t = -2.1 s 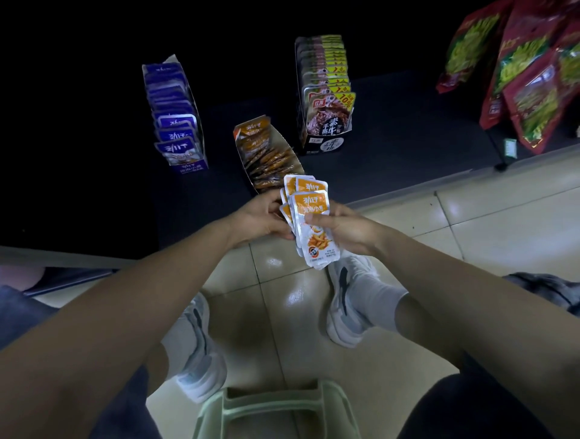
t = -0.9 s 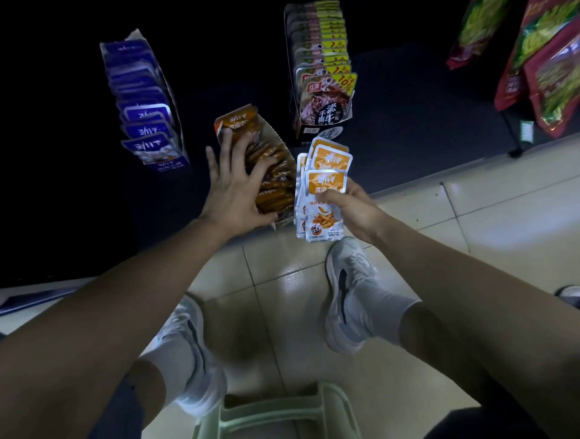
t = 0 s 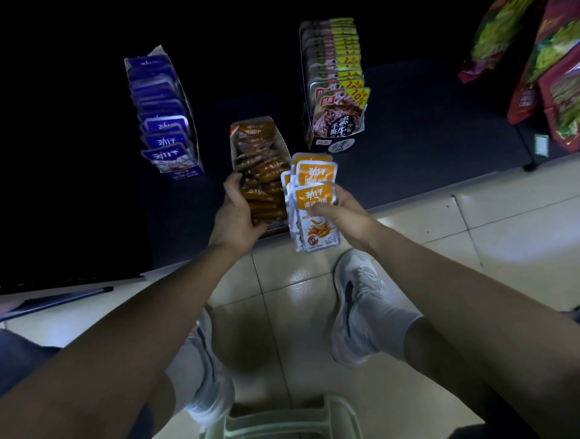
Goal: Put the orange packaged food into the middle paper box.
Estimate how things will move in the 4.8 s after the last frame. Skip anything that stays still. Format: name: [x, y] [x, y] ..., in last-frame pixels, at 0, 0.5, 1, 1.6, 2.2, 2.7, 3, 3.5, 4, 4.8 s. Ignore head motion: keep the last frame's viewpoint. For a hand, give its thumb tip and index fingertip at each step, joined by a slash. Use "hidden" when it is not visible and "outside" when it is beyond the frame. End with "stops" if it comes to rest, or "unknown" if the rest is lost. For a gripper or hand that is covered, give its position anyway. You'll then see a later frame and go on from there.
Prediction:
stack of orange and white snack packets: [312, 202] [307, 187] [307, 193] [305, 193] [307, 191] [323, 184] [307, 189] [286, 195] [285, 190] [284, 179]
paper box of orange snack packets: [261, 174] [259, 170] [261, 169] [262, 169] [263, 165] [270, 170] [271, 168] [272, 165] [270, 155] [270, 155]
left hand: [267, 220]/[241, 173] [263, 221]/[247, 171] [258, 214]/[234, 188] [255, 219]/[256, 215] [249, 195]/[247, 194] [251, 197]/[246, 196] [252, 195]/[247, 194] [256, 202]/[257, 197] [277, 203]/[261, 186] [266, 191]/[262, 176]
right hand: [307, 212]/[307, 193] [302, 194]/[302, 181] [302, 201]/[301, 187] [299, 204]/[297, 190] [300, 202]/[299, 187] [310, 200]/[314, 181] [296, 205]/[301, 185] [282, 210]/[292, 190] [283, 205]/[304, 183] [293, 224]/[289, 204]

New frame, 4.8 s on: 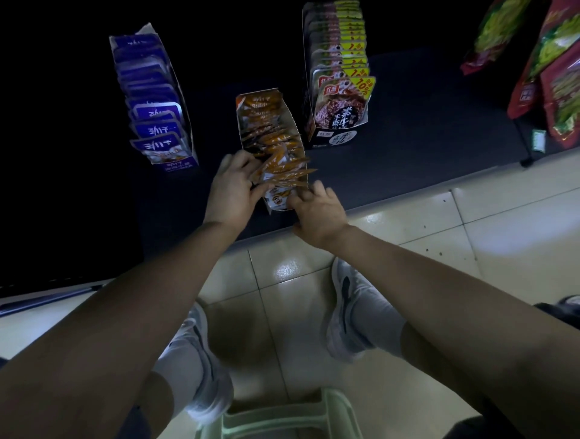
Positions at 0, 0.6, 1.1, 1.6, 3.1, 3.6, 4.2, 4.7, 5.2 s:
stack of orange and white snack packets: [285, 172] [284, 169] [285, 170] [284, 169] [284, 164] [285, 164] [287, 165] [283, 157] [288, 153]
single orange and white snack packet: hidden hidden hidden hidden [286, 196] [296, 209] [328, 230] [294, 177] [287, 176]
left hand: [266, 184]/[261, 169] [268, 183]/[262, 167] [270, 183]/[263, 166] [269, 182]/[263, 162] [269, 177]/[265, 166] [270, 177]/[264, 168] [273, 177]/[267, 169] [270, 177]/[263, 163] [286, 184]/[266, 165]
right hand: [293, 220]/[289, 199] [296, 223]/[290, 200] [296, 213]/[290, 198] [292, 218]/[288, 200] [313, 201]/[301, 198] [305, 201]/[304, 199] [340, 241]/[343, 232] [299, 187]/[314, 183] [287, 182]/[301, 182]

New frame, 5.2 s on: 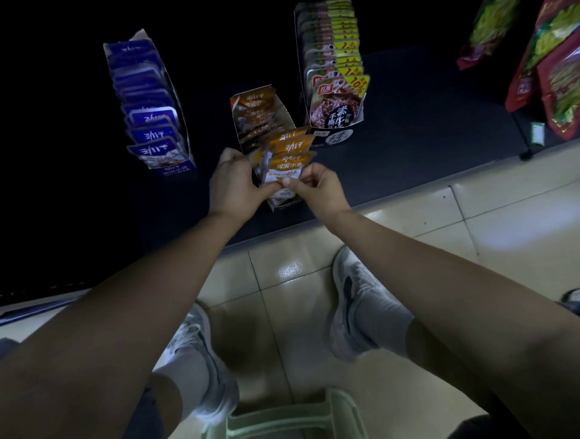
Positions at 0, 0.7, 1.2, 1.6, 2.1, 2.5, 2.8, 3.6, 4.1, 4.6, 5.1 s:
single orange and white snack packet: hidden [281, 194] [281, 194] [282, 195] [286, 195] [289, 193] [308, 195] [292, 164] [292, 171] hidden hidden
left hand: [282, 185]/[263, 167] [269, 169]/[264, 152] [268, 168]/[264, 149] [268, 167]/[262, 150] [264, 169]/[262, 153] [263, 170]/[259, 153] [264, 168]/[258, 150] [270, 168]/[261, 163] [284, 183]/[269, 156] [280, 183]/[253, 156] [297, 202]/[248, 150]
right hand: [284, 183]/[298, 182] [290, 214]/[287, 187] [295, 214]/[282, 189] [302, 202]/[293, 196] [306, 196]/[302, 193] [300, 187]/[305, 195] [319, 193]/[326, 180] [306, 165]/[317, 160] [300, 176]/[313, 164] [301, 179]/[313, 149] [292, 188]/[313, 140]

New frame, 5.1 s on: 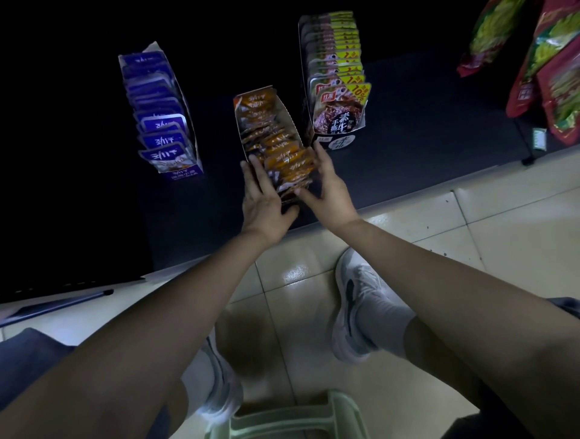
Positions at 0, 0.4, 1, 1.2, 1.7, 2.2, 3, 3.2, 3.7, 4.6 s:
stack of orange and white snack packets: [290, 166] [289, 168] [281, 176] [271, 187] [272, 192] [273, 198] stops
paper box of orange snack packets: [272, 145] [272, 144] [270, 146] [270, 157] [269, 159] [272, 162] [273, 155] stops
left hand: [301, 205]/[254, 155] [291, 203]/[251, 150] [284, 199]/[247, 153] [271, 209]/[244, 160] [284, 217]/[246, 153] [282, 213]/[259, 158] [254, 145]/[252, 132] [256, 143]/[250, 131] [263, 145]/[256, 143] [259, 135]/[255, 137]
right hand: [296, 191]/[316, 146] [295, 195]/[314, 146] [284, 200]/[295, 169] [271, 216]/[290, 180] [275, 223]/[297, 149] [295, 152]/[288, 134] [284, 129]/[279, 129] [277, 144]/[281, 128] [283, 131]/[288, 129] [289, 136]/[290, 135]

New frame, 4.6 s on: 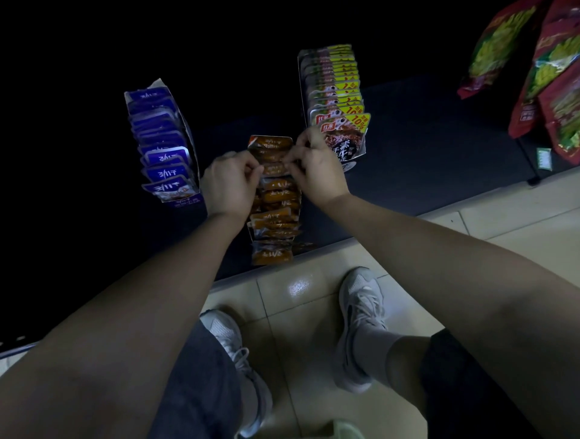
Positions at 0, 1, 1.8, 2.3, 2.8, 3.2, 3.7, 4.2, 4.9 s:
left hand: [260, 166]/[256, 167] [258, 184]/[255, 184] [261, 175]/[260, 172] [260, 180]/[257, 177] [259, 174]/[251, 181] [246, 190]/[255, 180] [249, 176]/[260, 170] [263, 173]/[261, 169] [262, 172]/[259, 167]
right hand: [290, 165]/[291, 164] [276, 175]/[276, 172] [289, 195]/[297, 194] [278, 184]/[281, 176] [298, 208]/[293, 197] [293, 187]/[289, 189] [290, 177]/[289, 180] [290, 181]/[294, 171] [285, 184]/[288, 190]

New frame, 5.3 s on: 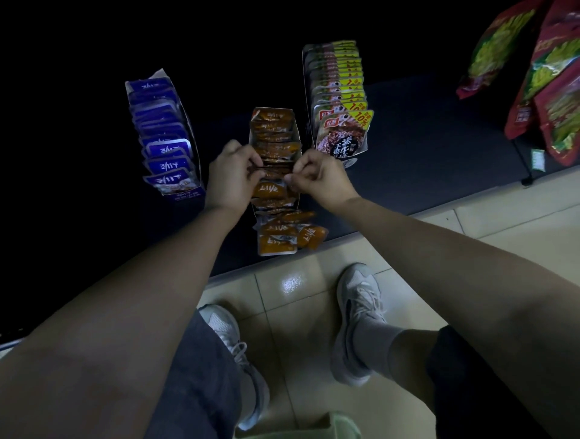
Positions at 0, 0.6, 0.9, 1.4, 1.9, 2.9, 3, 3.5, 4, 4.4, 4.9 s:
stack of orange and white snack packets: [281, 224] [281, 224] [281, 224] [281, 224] [281, 224] [281, 224] [281, 224] [281, 224] [275, 258] [279, 248] [282, 255]
paper box of orange snack packets: [275, 169] [275, 169] [275, 169] [275, 169] [275, 169] [279, 152] [279, 149] [273, 150] [258, 195] [269, 182] [273, 179]
left hand: [261, 172]/[260, 164] [266, 172]/[256, 165] [266, 169]/[256, 163] [267, 170]/[256, 165] [267, 169]/[256, 163] [266, 175]/[263, 146] [269, 171]/[260, 143] [268, 172]/[260, 151] [259, 205]/[228, 152] [265, 205]/[245, 143] [271, 195]/[243, 126]
right hand: [288, 180]/[296, 181] [287, 201]/[280, 194] [289, 194]/[285, 193] [291, 198]/[282, 183] [294, 184]/[289, 183] [288, 167]/[297, 161] [288, 166]/[306, 149] [280, 172]/[286, 149] [271, 204]/[293, 149] [273, 201]/[291, 137] [272, 191]/[280, 134]

